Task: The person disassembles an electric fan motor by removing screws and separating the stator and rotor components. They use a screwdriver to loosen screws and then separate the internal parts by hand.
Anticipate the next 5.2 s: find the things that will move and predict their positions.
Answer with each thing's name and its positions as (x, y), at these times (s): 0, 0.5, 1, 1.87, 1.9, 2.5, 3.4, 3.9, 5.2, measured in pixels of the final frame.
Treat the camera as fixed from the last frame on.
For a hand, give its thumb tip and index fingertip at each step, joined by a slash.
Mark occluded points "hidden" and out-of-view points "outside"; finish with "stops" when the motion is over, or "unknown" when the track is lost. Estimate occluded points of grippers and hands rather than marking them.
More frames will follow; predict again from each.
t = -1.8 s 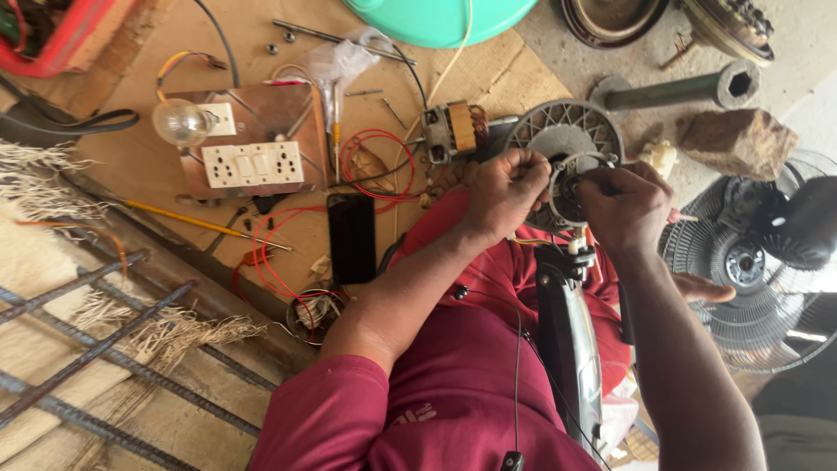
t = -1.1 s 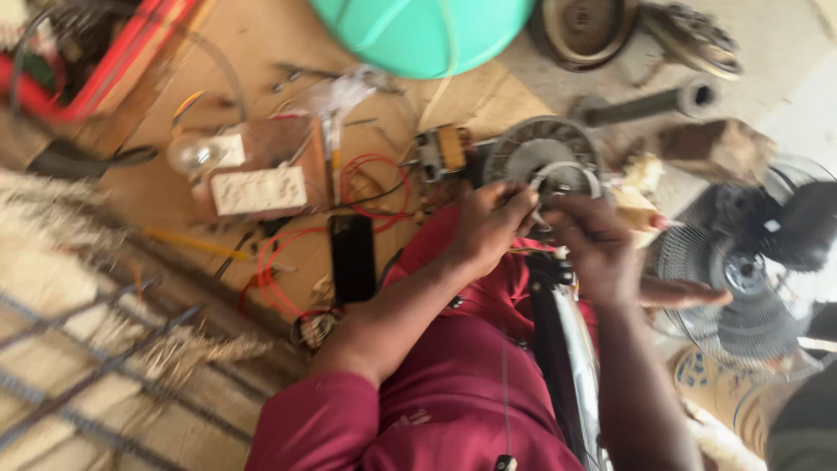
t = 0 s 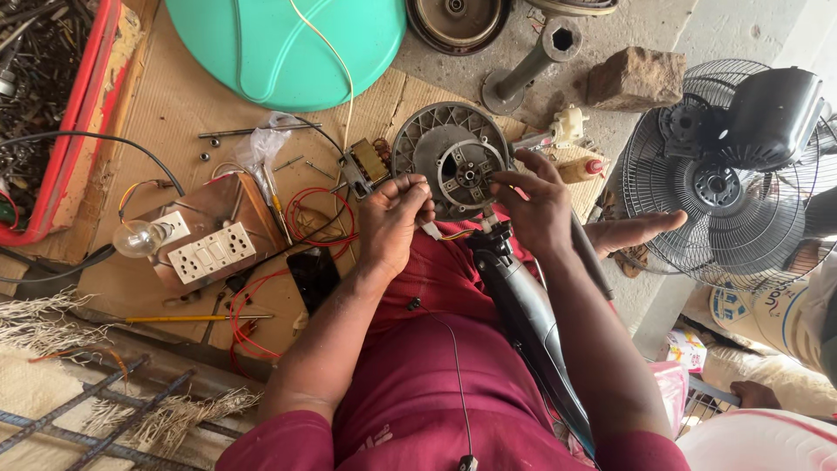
round grey fan motor housing: (458, 162) (459, 162) (461, 162) (457, 163) (456, 161) (444, 144) (453, 144) (446, 146) (445, 144)
left hand: (423, 188)/(425, 182) (414, 192)/(418, 183) (412, 190)/(415, 184) (454, 182)/(448, 176) (458, 182)/(451, 176) (449, 167)/(445, 161) (453, 175)/(446, 168) (446, 172)/(444, 161) (444, 176)/(441, 166)
right hand: (496, 193)/(497, 176) (487, 193)/(487, 175) (484, 190)/(486, 177) (484, 196)/(488, 177) (485, 197)/(488, 176) (468, 172)/(471, 157) (470, 176)/(477, 164) (463, 177)/(465, 160) (463, 176)/(467, 164)

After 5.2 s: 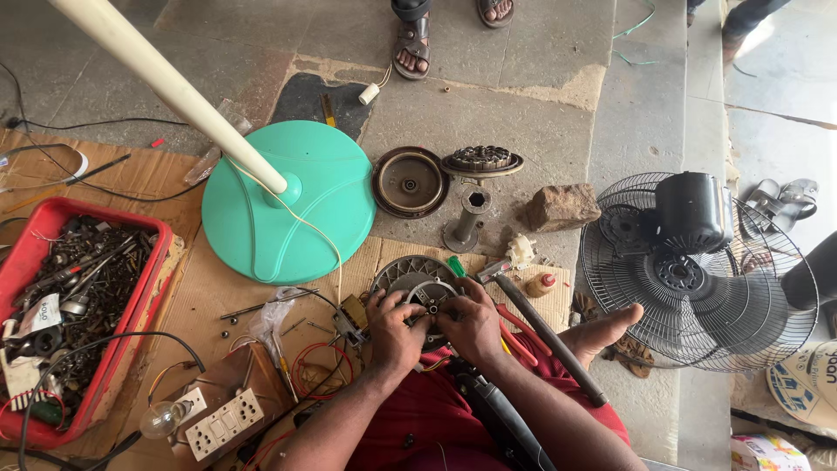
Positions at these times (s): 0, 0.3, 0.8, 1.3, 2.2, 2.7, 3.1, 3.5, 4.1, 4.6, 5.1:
green-handled screwdriver with yellow shaft: (481, 309) (481, 309) (481, 309) (481, 309) (481, 309) (473, 293) (466, 316) (484, 319) (607, 261) (626, 238) (575, 262)
right hand: (441, 318)/(443, 308) (444, 319)/(441, 299) (502, 308)/(501, 300) (498, 335)/(505, 328) (510, 354)/(514, 345) (473, 333)/(482, 329) (474, 317)/(484, 316) (525, 329)/(524, 330) (707, 207)/(704, 182) (723, 237)/(709, 230) (679, 259)/(672, 241)

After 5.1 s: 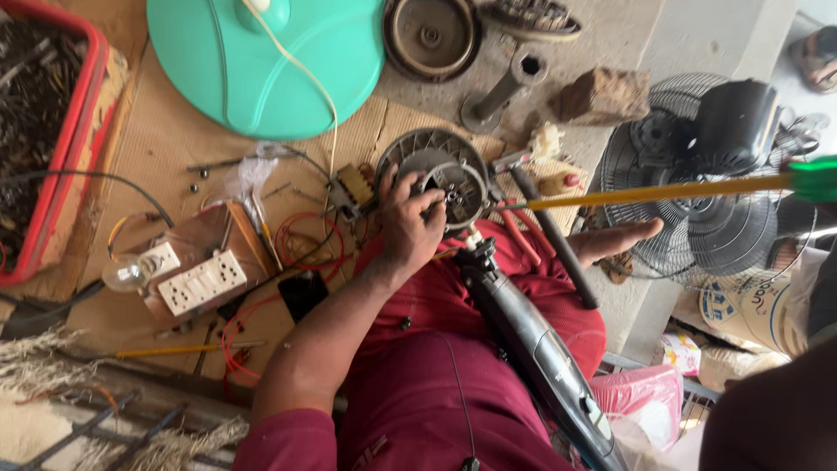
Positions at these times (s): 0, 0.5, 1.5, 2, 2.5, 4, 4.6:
green-handled screwdriver with yellow shaft: (719, 187) (552, 163) (533, 153) (524, 148) (581, 109) (586, 154) (582, 159)
round grey fan motor housing: (441, 182) (443, 185) (444, 185) (445, 180) (413, 175) (434, 177) (432, 180)
left hand: (440, 205)/(440, 196) (445, 209)/(447, 196) (446, 207)/(449, 197) (445, 204)/(445, 193) (433, 207)/(421, 183) (451, 203)/(436, 183) (453, 207)/(439, 188)
right hand: (802, 199)/(802, 176) (623, 167)/(675, 116) (600, 164)/(698, 98) (591, 173)/(633, 105) (604, 156)/(643, 84) (581, 146)/(624, 54) (568, 161)/(627, 61)

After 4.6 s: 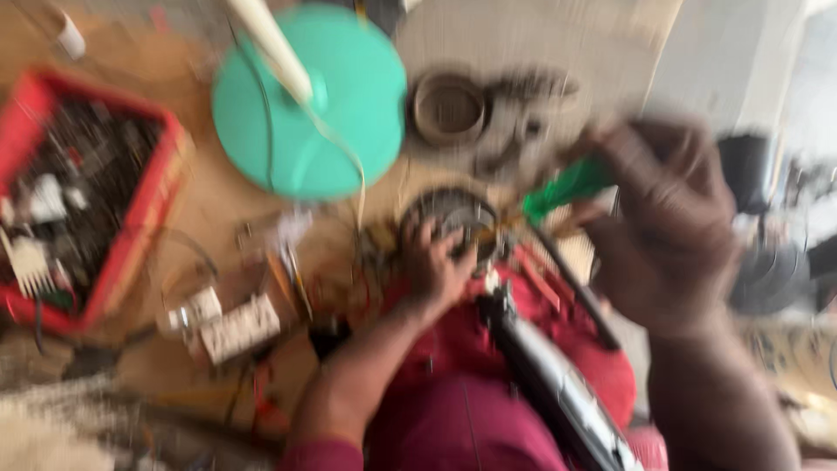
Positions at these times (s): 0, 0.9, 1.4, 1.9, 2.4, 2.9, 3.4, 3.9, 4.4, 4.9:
green-handled screwdriver with yellow shaft: (526, 211) (527, 234) (527, 215) (539, 238) (536, 239) (531, 219) (593, 183) (560, 186) (537, 179) (538, 186)
round grey fan motor housing: (452, 232) (456, 226) (451, 223) (446, 227) (451, 227) (452, 225) (455, 220) (461, 215) stops
left hand: (473, 255)/(459, 238) (474, 248)/(463, 228) (469, 243)/(459, 225) (464, 256)/(459, 242) (472, 249)/(458, 234) (473, 249)/(459, 232) (471, 240)/(465, 217) (482, 238)/(476, 214) stops
right hand: (554, 211)/(587, 139) (553, 226)/(573, 166) (552, 212)/(554, 162) (553, 218)/(548, 150) (547, 228)/(560, 169) (543, 203)/(563, 144) (637, 187)/(723, 135) (587, 181)/(667, 120) (567, 178)/(614, 144) (556, 188)/(582, 154)

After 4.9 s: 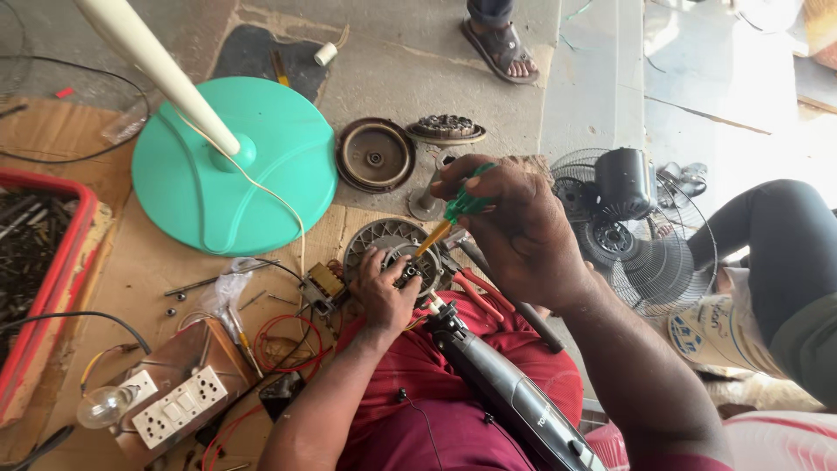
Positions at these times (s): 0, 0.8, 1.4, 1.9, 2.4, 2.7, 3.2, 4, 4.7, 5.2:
green-handled screwdriver with yellow shaft: (446, 224) (461, 242) (465, 236) (471, 218) (440, 218) (438, 218) (434, 207) (426, 217) (439, 202) (430, 208)
right hand: (463, 224)/(473, 193) (466, 212)/(470, 155) (465, 209)/(472, 152) (479, 201)/(484, 145) (486, 222)/(493, 180) (487, 213)/(494, 167) (485, 200)/(486, 160) (470, 196)/(462, 175) (461, 168)/(460, 152) (455, 177)/(449, 168)

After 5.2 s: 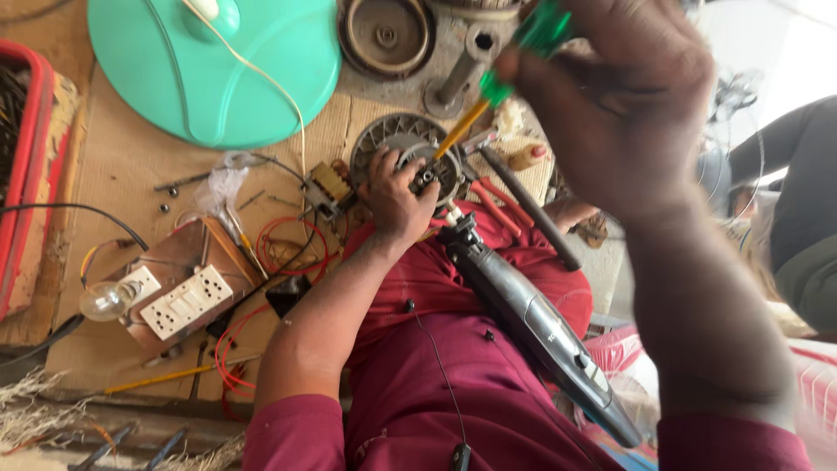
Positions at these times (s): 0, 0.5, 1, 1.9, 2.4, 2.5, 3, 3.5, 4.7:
green-handled screwdriver with yellow shaft: (485, 102) (509, 103) (507, 130) (644, 108) hidden hidden hidden hidden hidden
round grey fan motor housing: (409, 164) (420, 163) (406, 158) (382, 149) (367, 166) (369, 159) hidden hidden hidden
left hand: (434, 186)/(423, 163) (438, 175)/(432, 152) (456, 169)/(464, 147) (426, 174)/(421, 149) (414, 175)/(392, 127) (411, 177)/(404, 134) (409, 174)/(390, 131) (407, 173)/(386, 130) (418, 181)/(392, 145)
right hand: (530, 52)/(527, 35) (530, 87)/(574, 5) (544, 125)/(588, 81) (560, 66)/outside (557, 100)/(638, 0) (535, 61)/outside (521, 62)/outside (544, 30)/outside (499, 60)/outside

